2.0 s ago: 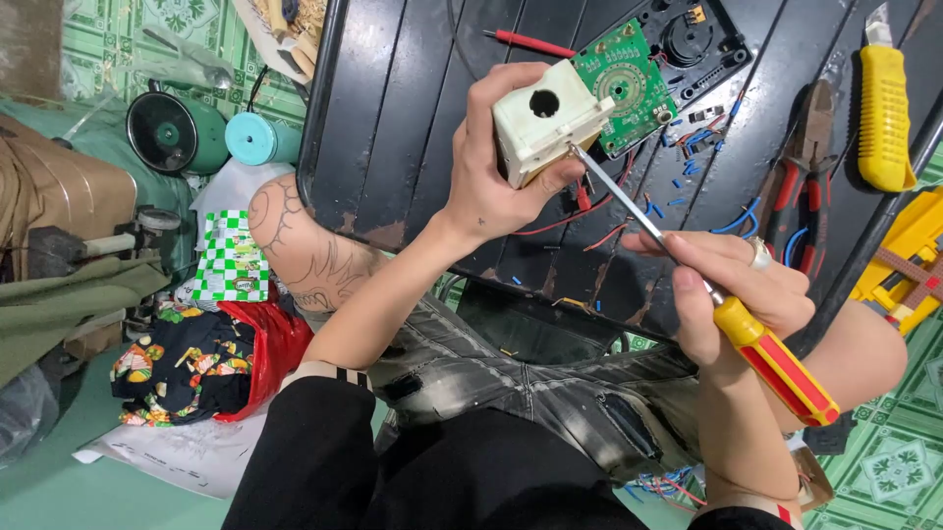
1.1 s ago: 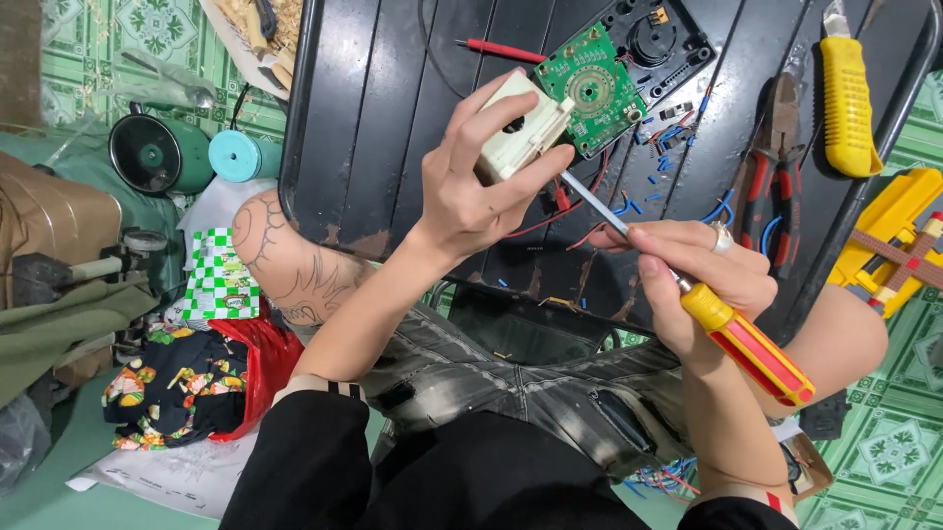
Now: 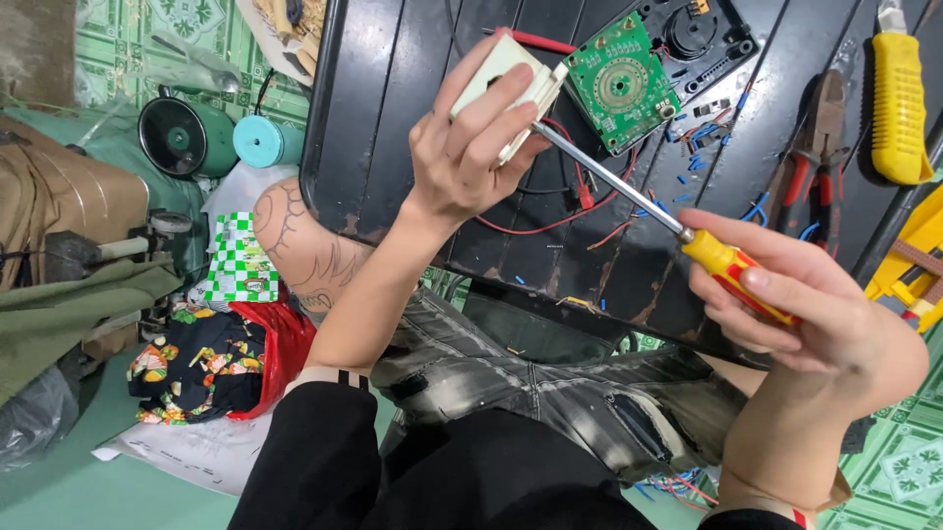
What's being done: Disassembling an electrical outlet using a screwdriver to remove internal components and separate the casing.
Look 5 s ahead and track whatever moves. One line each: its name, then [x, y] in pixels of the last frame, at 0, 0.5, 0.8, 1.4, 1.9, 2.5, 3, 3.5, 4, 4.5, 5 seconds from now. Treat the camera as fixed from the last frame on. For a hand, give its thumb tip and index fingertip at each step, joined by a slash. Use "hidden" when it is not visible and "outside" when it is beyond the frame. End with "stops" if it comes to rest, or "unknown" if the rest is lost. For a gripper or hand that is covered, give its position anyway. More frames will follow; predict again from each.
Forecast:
white electrical outlet box with yellow face: [504, 97] [508, 96] [507, 100] [536, 103] [547, 102] [554, 114] [557, 121] [559, 121] [561, 124] [561, 124] [569, 128]
yellow and red screwdriver: [682, 233] [664, 234] [669, 240] [665, 233] [658, 229] [630, 227] [644, 218] [632, 220] [627, 213] [628, 207] [630, 204]
left hand: [546, 140]/[532, 106] [535, 117]/[536, 110] [540, 122]/[538, 118] [556, 110]/[572, 124] [568, 113]/[589, 121] [581, 142]/[597, 136] [583, 156]/[604, 144] [576, 169]/[604, 142] [583, 170]/[603, 145] [594, 166]/[614, 146] [596, 168]/[616, 152]
right hand: [752, 279]/[687, 221] [690, 267]/[671, 242] [722, 251]/[680, 275] [657, 259]/[677, 237] [637, 245]/[657, 226] [624, 238]/[623, 222] [631, 219]/[636, 202] [626, 217]/[630, 196] [614, 213]/[622, 192] [626, 205]/[624, 190] [629, 205]/[620, 188]

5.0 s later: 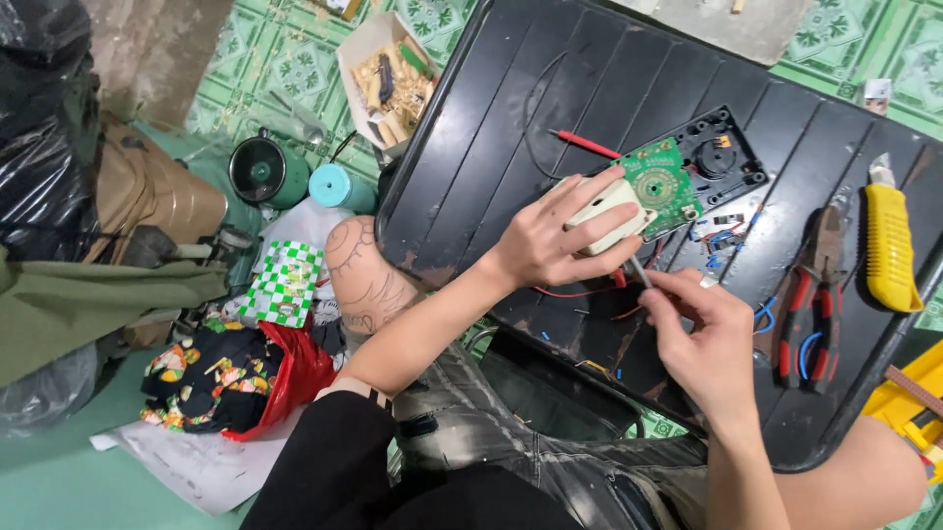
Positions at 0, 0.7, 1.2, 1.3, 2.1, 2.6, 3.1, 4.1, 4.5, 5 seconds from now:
white electrical outlet box with yellow face: [609, 216] [608, 216] [609, 216] [611, 216] [609, 212] [612, 222] [612, 220] [580, 200] [583, 206] [576, 195]
yellow and red screwdriver: [650, 289] [651, 287] [645, 291] [646, 285] [636, 281] [648, 355] [655, 369] [733, 345] [697, 293] [681, 288]
left hand: [626, 250]/[643, 240] [630, 246]/[647, 238] [621, 248]/[647, 238] [623, 252]/[649, 239] [623, 244]/[638, 234] [628, 255]/[644, 246] [629, 247]/[641, 242] [592, 214]/[586, 209] [604, 223]/[590, 208] [591, 189]/[578, 161]
right hand: [649, 289]/[643, 274] [639, 284]/[651, 264] [633, 284]/[646, 262] [639, 282]/[633, 269] [635, 285]/[640, 264] [627, 278]/[636, 245] [624, 276]/[638, 245] [748, 347]/[733, 325] [692, 290]/[681, 289] [688, 286]/[672, 276]

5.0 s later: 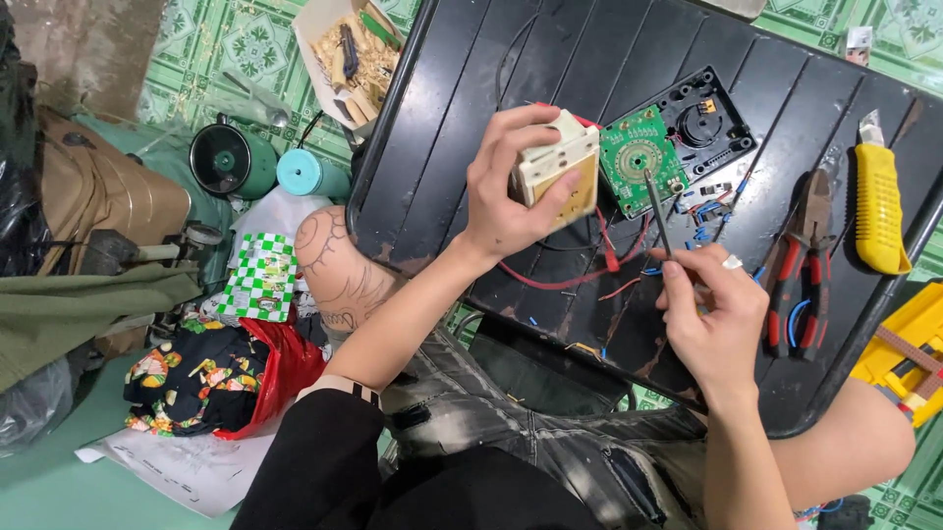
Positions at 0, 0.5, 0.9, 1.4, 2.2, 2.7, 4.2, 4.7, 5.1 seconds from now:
white electrical outlet box with yellow face: [557, 172] [562, 189] [544, 186] [541, 182] [580, 191] [577, 205] [602, 246] [597, 246] [608, 256]
yellow and red screwdriver: [670, 262] [676, 303] [714, 314] [800, 348] [867, 328] [864, 327] [804, 362] [791, 378] [835, 348]
left hand: [572, 165]/[558, 135] [561, 156]/[556, 123] [528, 143]/[579, 142] [500, 127]/[581, 122] [535, 179]/[608, 156] [553, 212]/[619, 184] [592, 289]/[636, 199] [599, 290]/[626, 199] [612, 300]/[636, 211]
right hand: [678, 260]/[660, 250] [673, 273]/[683, 230] [720, 294]/[699, 290] [760, 328]/[723, 304] [861, 312]/[818, 307] [845, 301]/[806, 306] [772, 334]/[731, 316] [735, 326]/[753, 306] [770, 300]/[802, 333]

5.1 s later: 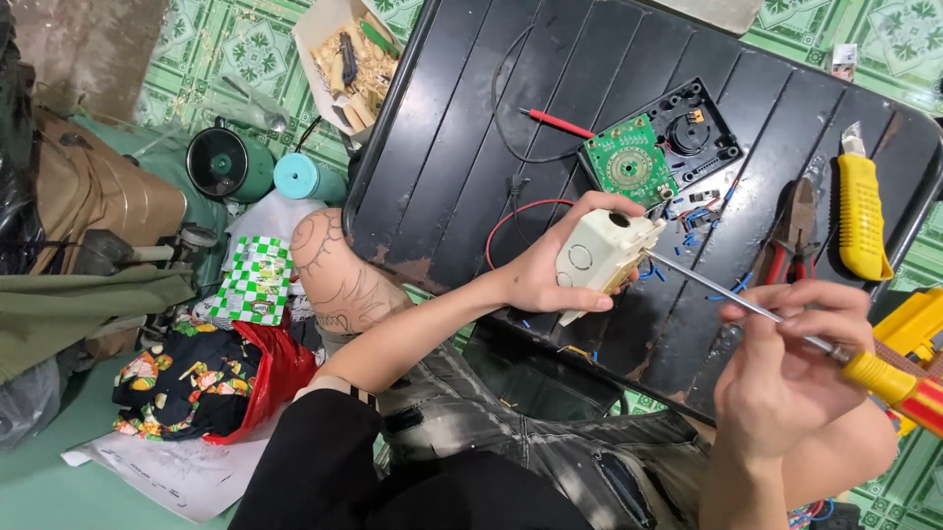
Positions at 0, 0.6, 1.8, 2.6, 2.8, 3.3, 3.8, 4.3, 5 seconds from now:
white electrical outlet box with yellow face: [606, 258] [608, 253] [603, 251] [603, 249] [600, 245] [607, 258] [613, 266] [618, 274] [622, 277]
yellow and red screwdriver: [825, 347] [836, 335] [829, 320] [820, 338] [780, 373] [840, 386] [778, 333] [770, 335] [778, 321]
left hand: [609, 300]/[633, 214] [614, 300]/[636, 212] [612, 295]/[631, 206] [611, 294]/[629, 206] [610, 289]/[628, 200] [614, 303]/[637, 216] [616, 321]/[648, 240] [621, 326]/[660, 234] [628, 326]/[663, 242]
right hand: [762, 301]/[793, 333] [758, 291]/[829, 289] [749, 288]/[780, 289] [713, 285]/[776, 260] [696, 298]/[738, 273] [842, 321]/[766, 321] [658, 274]/[662, 268] [658, 278]/[664, 270] [653, 286]/[662, 272]

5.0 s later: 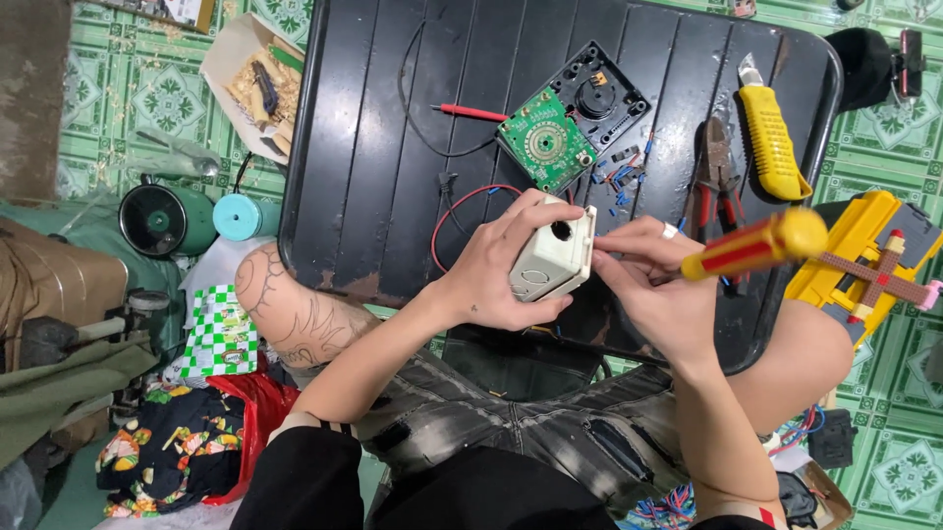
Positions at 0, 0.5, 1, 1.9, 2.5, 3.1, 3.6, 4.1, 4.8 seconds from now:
white electrical outlet box with yellow face: [553, 253] [553, 254] [476, 226] [530, 253] [521, 229] [493, 219] [493, 239] [502, 242] [513, 252]
yellow and red screwdriver: [707, 262] [717, 255] [735, 270] [753, 256] [746, 255] [608, 231] [598, 271] [767, 314] [731, 276]
left hand: [570, 299]/[582, 212] [569, 301]/[578, 217] [476, 271]/[509, 184] [553, 266]/[556, 212] [527, 226]/[527, 175] [482, 216]/[483, 159] [471, 254]/[484, 183] [531, 278]/[537, 218] [551, 269]/[553, 213]
right hand: [590, 254]/[595, 239] [589, 256]/[601, 242] [710, 246]/[673, 256] [689, 241]/[691, 242] [701, 247]/[698, 245] [521, 295]/[557, 250] [493, 319]/[555, 263] [770, 326]/[722, 303] [690, 257]/[680, 253]

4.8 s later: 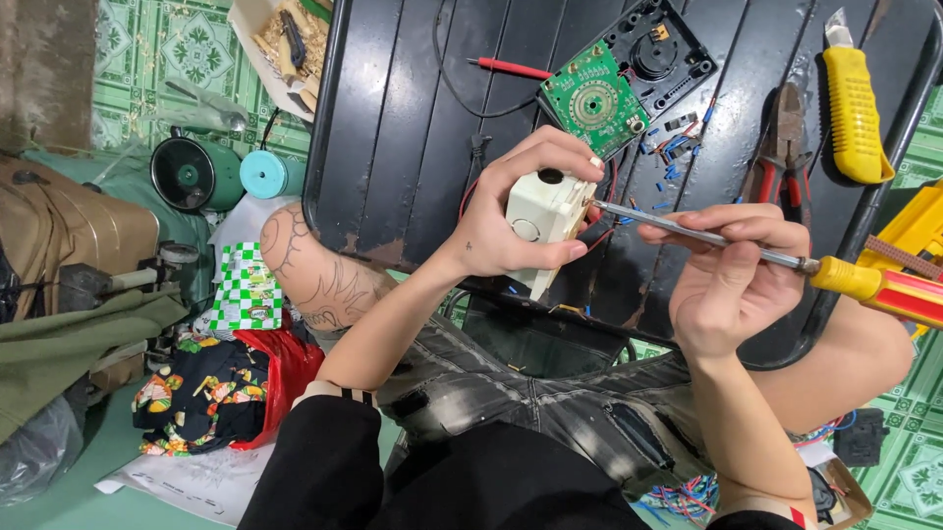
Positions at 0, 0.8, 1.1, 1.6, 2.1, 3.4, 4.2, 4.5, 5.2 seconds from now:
white electrical outlet box with yellow face: [548, 224] [544, 218] [538, 223] [536, 222] [540, 221] [541, 223] [555, 240] [562, 241] [555, 231]
yellow and red screwdriver: [796, 264] [782, 273] [779, 275] [773, 244] [772, 254] [770, 257] [832, 219] [831, 197] [833, 237]
right hand: [750, 240]/[737, 235] [702, 236]/[703, 245] [699, 246]/[698, 263] [679, 232]/[721, 218] [676, 233]/[725, 206] [677, 246]/[719, 197] [748, 207]/[764, 178] [749, 185]/[781, 145] [815, 182]/[795, 151]

